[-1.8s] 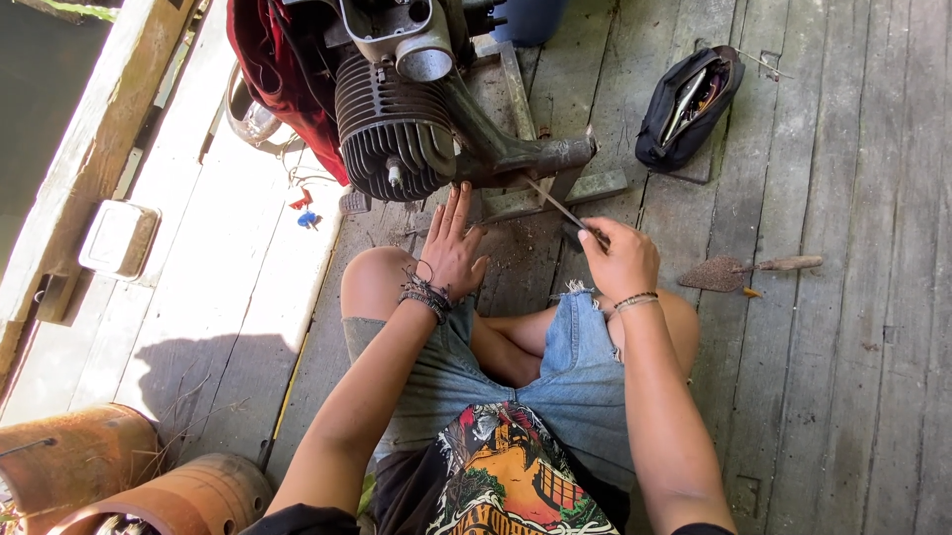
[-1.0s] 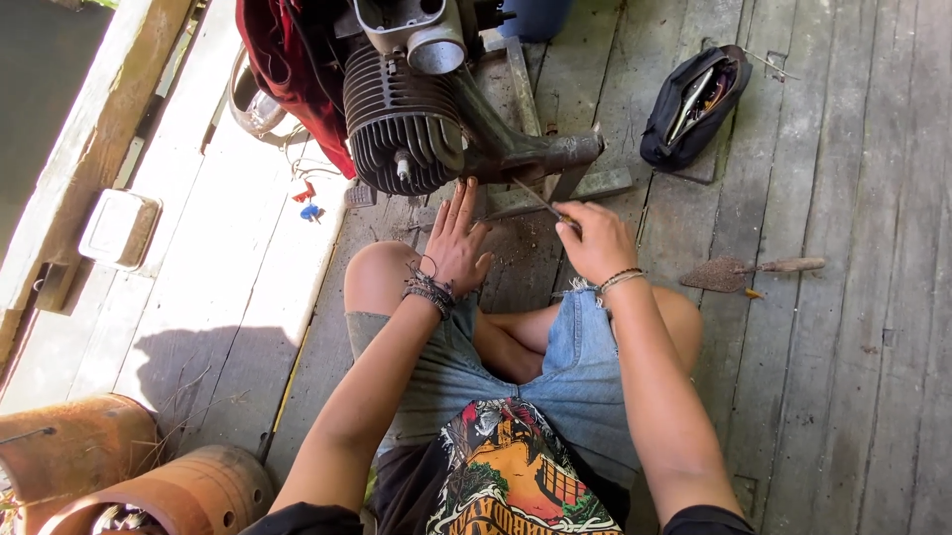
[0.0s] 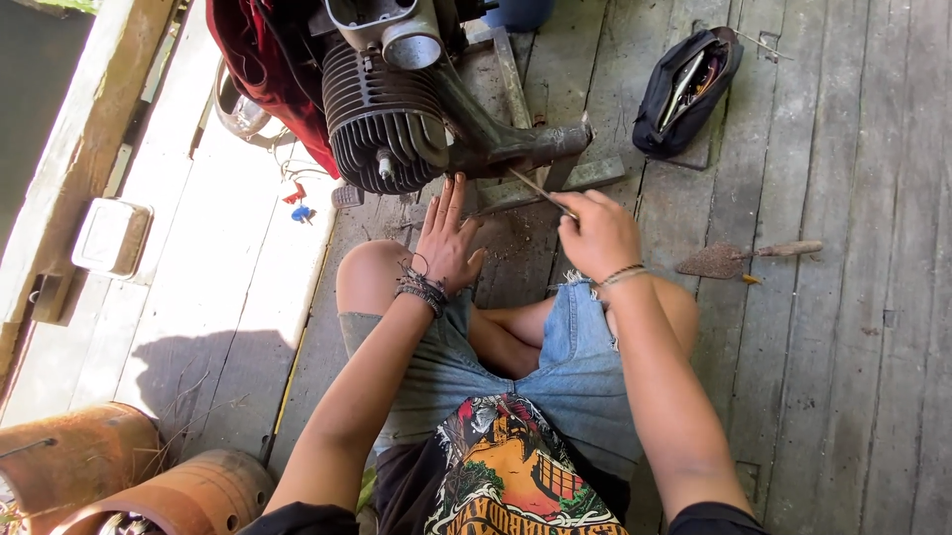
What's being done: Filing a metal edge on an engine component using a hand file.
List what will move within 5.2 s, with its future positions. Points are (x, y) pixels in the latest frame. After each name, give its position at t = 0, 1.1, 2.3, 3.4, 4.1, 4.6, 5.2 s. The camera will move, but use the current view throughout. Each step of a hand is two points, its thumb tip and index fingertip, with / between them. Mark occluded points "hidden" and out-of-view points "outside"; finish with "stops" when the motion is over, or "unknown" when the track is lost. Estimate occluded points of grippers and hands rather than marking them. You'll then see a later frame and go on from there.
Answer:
metal hand file: (546, 195) (549, 197) (530, 206) (533, 196) (553, 203) (548, 205) (549, 188)
right hand: (567, 224)/(554, 199) (573, 222)/(559, 203) (554, 235)/(541, 213) (551, 225)/(538, 202) (595, 229)/(578, 211) (588, 230)/(575, 212) (586, 217)/(571, 195)

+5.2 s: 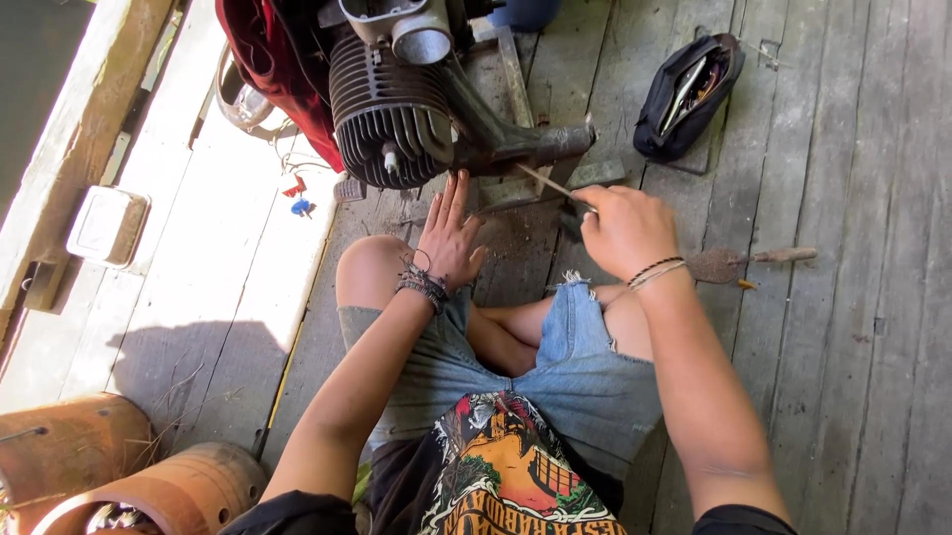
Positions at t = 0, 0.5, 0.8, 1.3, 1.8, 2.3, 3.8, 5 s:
metal hand file: (558, 187) (558, 194) (556, 218) (548, 223) (544, 212) (540, 198) (544, 221) (536, 212)
right hand: (594, 217)/(579, 196) (595, 225)/(583, 205) (587, 248)/(575, 227) (570, 251)/(562, 230) (570, 235)/(559, 216) (556, 219)/(547, 198) (563, 238)/(554, 221) (551, 239)/(544, 218)

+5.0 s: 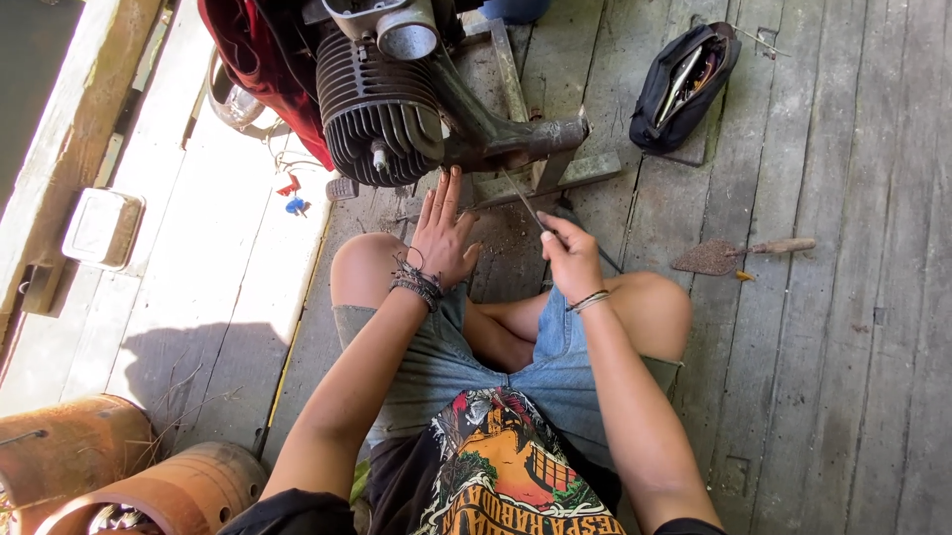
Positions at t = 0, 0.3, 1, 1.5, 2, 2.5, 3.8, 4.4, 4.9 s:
metal hand file: (531, 210) (511, 200) (512, 211) (523, 225) (527, 232) (532, 224) (534, 218) (518, 185) (511, 191)
right hand: (546, 236)/(539, 216) (526, 219)/(518, 201) (520, 232)/(515, 210) (535, 264)/(533, 241) (537, 264)/(533, 238) (542, 270)/(541, 243) (548, 259)/(543, 233) (519, 194)/(510, 178) (515, 198)/(506, 184)

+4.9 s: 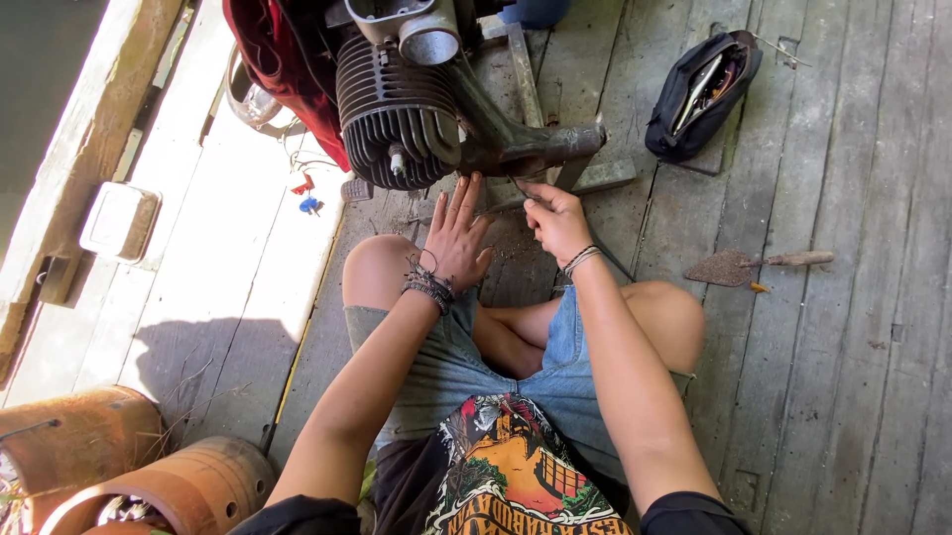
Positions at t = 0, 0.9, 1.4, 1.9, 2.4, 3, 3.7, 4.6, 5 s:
metal hand file: (527, 193) (540, 193) (547, 195) (551, 190) (549, 192) (548, 193) (549, 189) (560, 210) (557, 206)
right hand: (530, 201)/(521, 186) (547, 205)/(540, 192) (551, 206)/(543, 193) (558, 207)/(550, 192) (561, 204)/(553, 190) (557, 206)/(549, 191) (567, 204)/(559, 188) (568, 225)/(560, 205) (574, 233)/(566, 213)

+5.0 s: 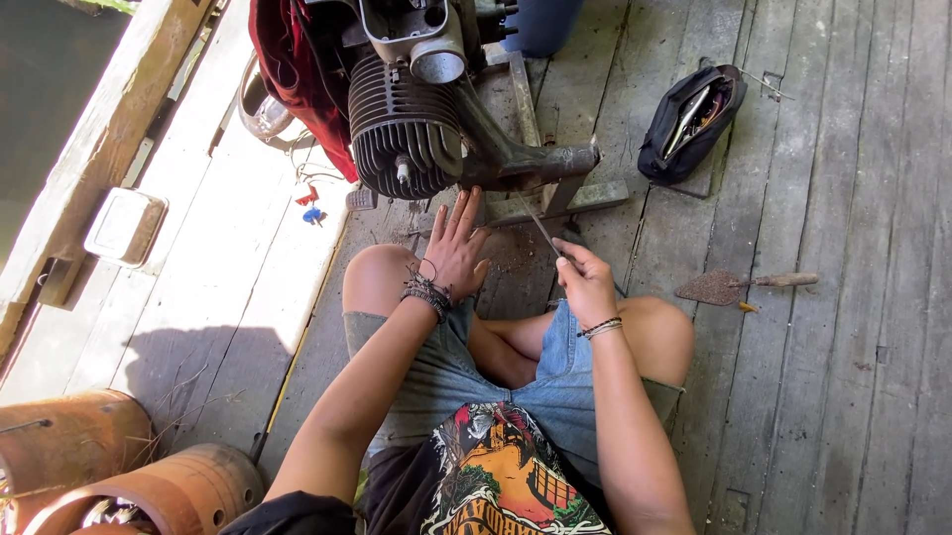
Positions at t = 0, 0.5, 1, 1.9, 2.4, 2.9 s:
metal hand file: (546, 235) (560, 232) (561, 225) (559, 245) (557, 241) (544, 202)
right hand: (562, 261)/(554, 241) (581, 272)/(575, 249) (584, 263)/(576, 241) (581, 272)/(571, 251) (576, 278)/(567, 253) (541, 211)/(533, 193)

